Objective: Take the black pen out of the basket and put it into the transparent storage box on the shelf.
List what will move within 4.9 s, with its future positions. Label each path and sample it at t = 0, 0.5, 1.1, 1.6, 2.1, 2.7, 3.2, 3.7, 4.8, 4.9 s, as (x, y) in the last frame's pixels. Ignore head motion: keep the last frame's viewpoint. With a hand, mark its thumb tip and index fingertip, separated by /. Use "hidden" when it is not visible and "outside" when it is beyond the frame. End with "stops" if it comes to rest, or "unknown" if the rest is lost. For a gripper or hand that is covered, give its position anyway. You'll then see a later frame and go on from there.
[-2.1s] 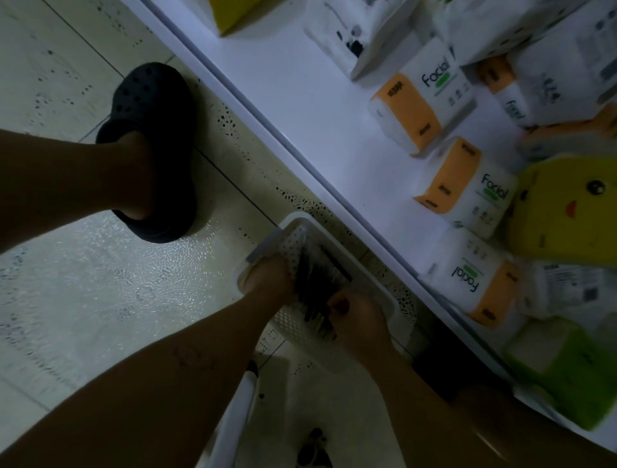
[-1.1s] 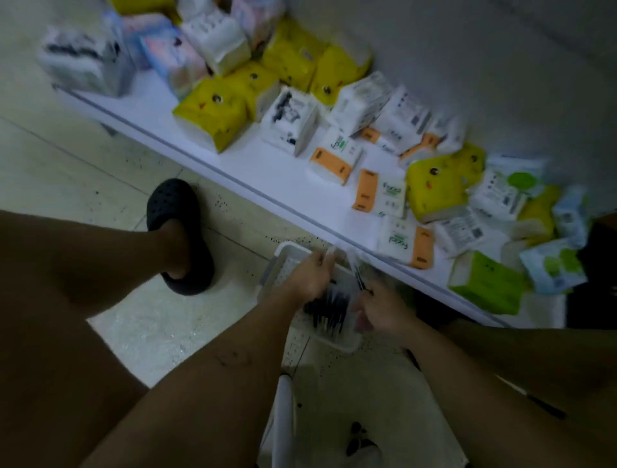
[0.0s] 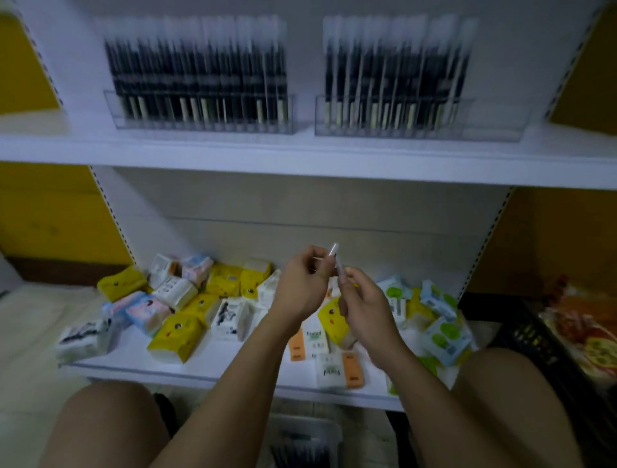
black pen with beige end: (328, 262) (414, 179) outside (489, 21) (470, 56) (466, 67) hidden hidden hidden hidden
black pen with clear cap: (342, 278) (479, 184) (586, 20) (514, 18) (481, 61) (481, 61) hidden hidden hidden hidden
left hand: (331, 253)/(334, 260) (440, 141)/(440, 124) outside outside (479, 7)/(480, 1) (467, 17)/outside (422, 75)/(430, 5) (326, 220)/(317, 170) (285, 414)/(274, 396) (281, 424)/(271, 415)
right hand: (341, 272)/(329, 277) (467, 145)/(462, 131) outside outside (474, 64)/(481, 2) (477, 61)/outside (430, 84)/outside (331, 220)/(337, 164) (300, 429)/(302, 412) (306, 427)/(308, 411)

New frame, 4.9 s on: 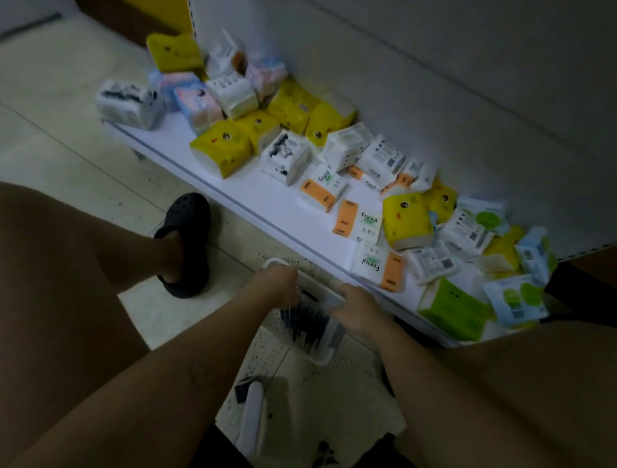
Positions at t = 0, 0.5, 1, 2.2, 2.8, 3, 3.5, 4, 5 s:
black pen with clear cap: hidden hidden hidden hidden hidden hidden (305, 266) (339, 246) hidden
black pen with beige end: hidden hidden hidden hidden hidden hidden (334, 272) (380, 250) hidden
left hand: (301, 290)/(293, 275) (287, 313)/(284, 313) (294, 301)/(290, 308) (281, 298)/(270, 303) (291, 292)/(288, 293) (295, 296)/(296, 282) (312, 258)/(315, 250) (365, 213)/(367, 218) unknown
right hand: (325, 306)/(331, 292) (313, 307)/(314, 312) (299, 308)/(294, 298) (296, 306)/(298, 311) (299, 300)/(297, 301) (297, 294)/(295, 284) (327, 271)/(332, 275) (386, 232)/(377, 238) unknown

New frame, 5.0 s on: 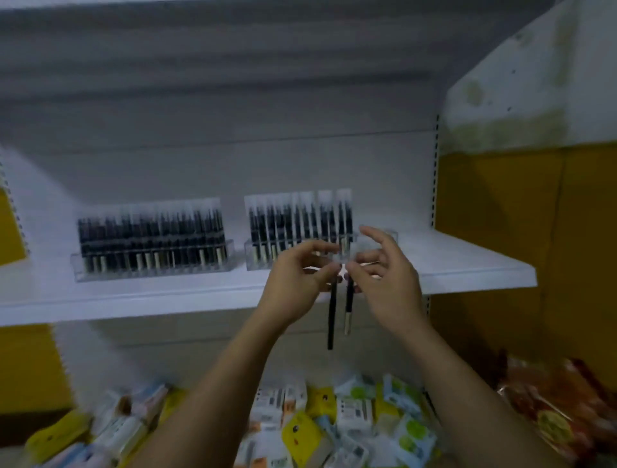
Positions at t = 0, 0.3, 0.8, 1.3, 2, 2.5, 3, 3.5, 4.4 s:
black pen with clear cap: (333, 304) (352, 233) (342, 195) (343, 215) hidden hidden hidden hidden hidden
black pen with beige end: (350, 292) (367, 233) (363, 193) (351, 220) (352, 217) hidden hidden hidden hidden
left hand: (339, 261)/(340, 249) (352, 193)/(351, 184) (342, 162)/(342, 155) (351, 183)/(348, 180) (345, 200)/(343, 181) (287, 254)/(286, 234) (239, 399)/(237, 372) outside outside
right hand: (347, 261)/(355, 231) (366, 205)/(368, 184) (367, 171)/(371, 156) (352, 203)/(345, 181) (347, 223)/(351, 176) (296, 269)/(292, 232) (253, 405)/(250, 372) outside outside

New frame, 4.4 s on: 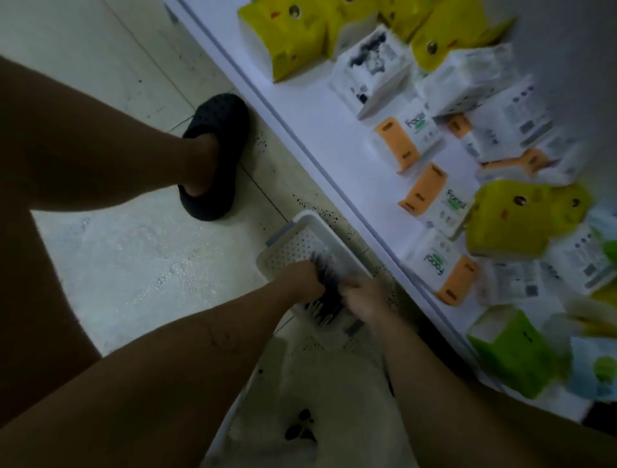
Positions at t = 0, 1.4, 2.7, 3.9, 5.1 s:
left hand: (319, 287)/(313, 292) (315, 274)/(302, 275) (504, 300)/(498, 309) unknown
right hand: (341, 288)/(336, 292) (332, 295)/(334, 302) (509, 310)/(472, 299) unknown

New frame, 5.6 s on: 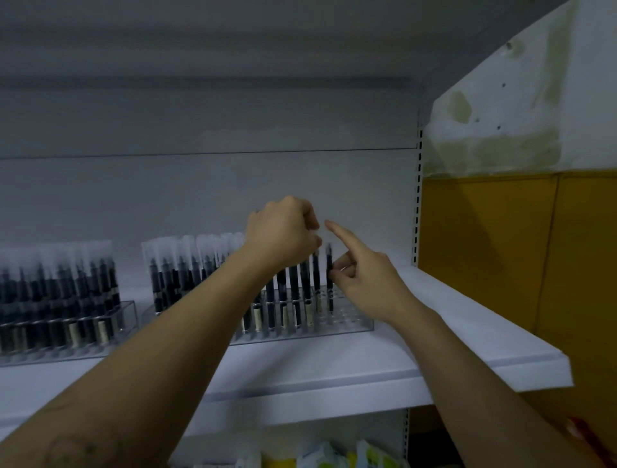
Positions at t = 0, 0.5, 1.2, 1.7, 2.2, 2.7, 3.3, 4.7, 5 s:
black pen with beige end: (316, 270) (304, 283) hidden hidden hidden hidden hidden hidden hidden
left hand: (323, 235)/(319, 226) (309, 258)/(300, 207) outside/(166, 434) outside outside outside outside outside outside
right hand: (332, 270)/(326, 216) (320, 273)/(330, 211) outside/(189, 439) outside outside outside outside outside outside

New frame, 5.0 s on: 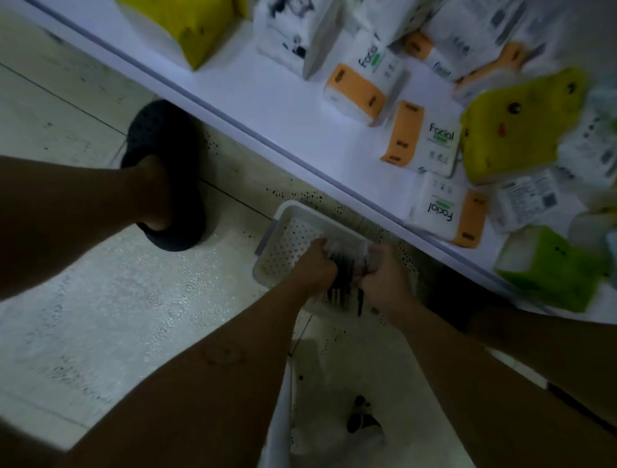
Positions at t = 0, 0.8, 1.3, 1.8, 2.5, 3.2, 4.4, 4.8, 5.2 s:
black pen with clear cap: (328, 262) (435, 233) hidden hidden hidden hidden hidden hidden hidden
black pen with beige end: (362, 288) (466, 310) hidden hidden hidden hidden hidden hidden hidden
left hand: (336, 266)/(334, 241) (470, 212)/(457, 212) unknown
right hand: (355, 280)/(359, 255) (463, 259)/(492, 217) unknown

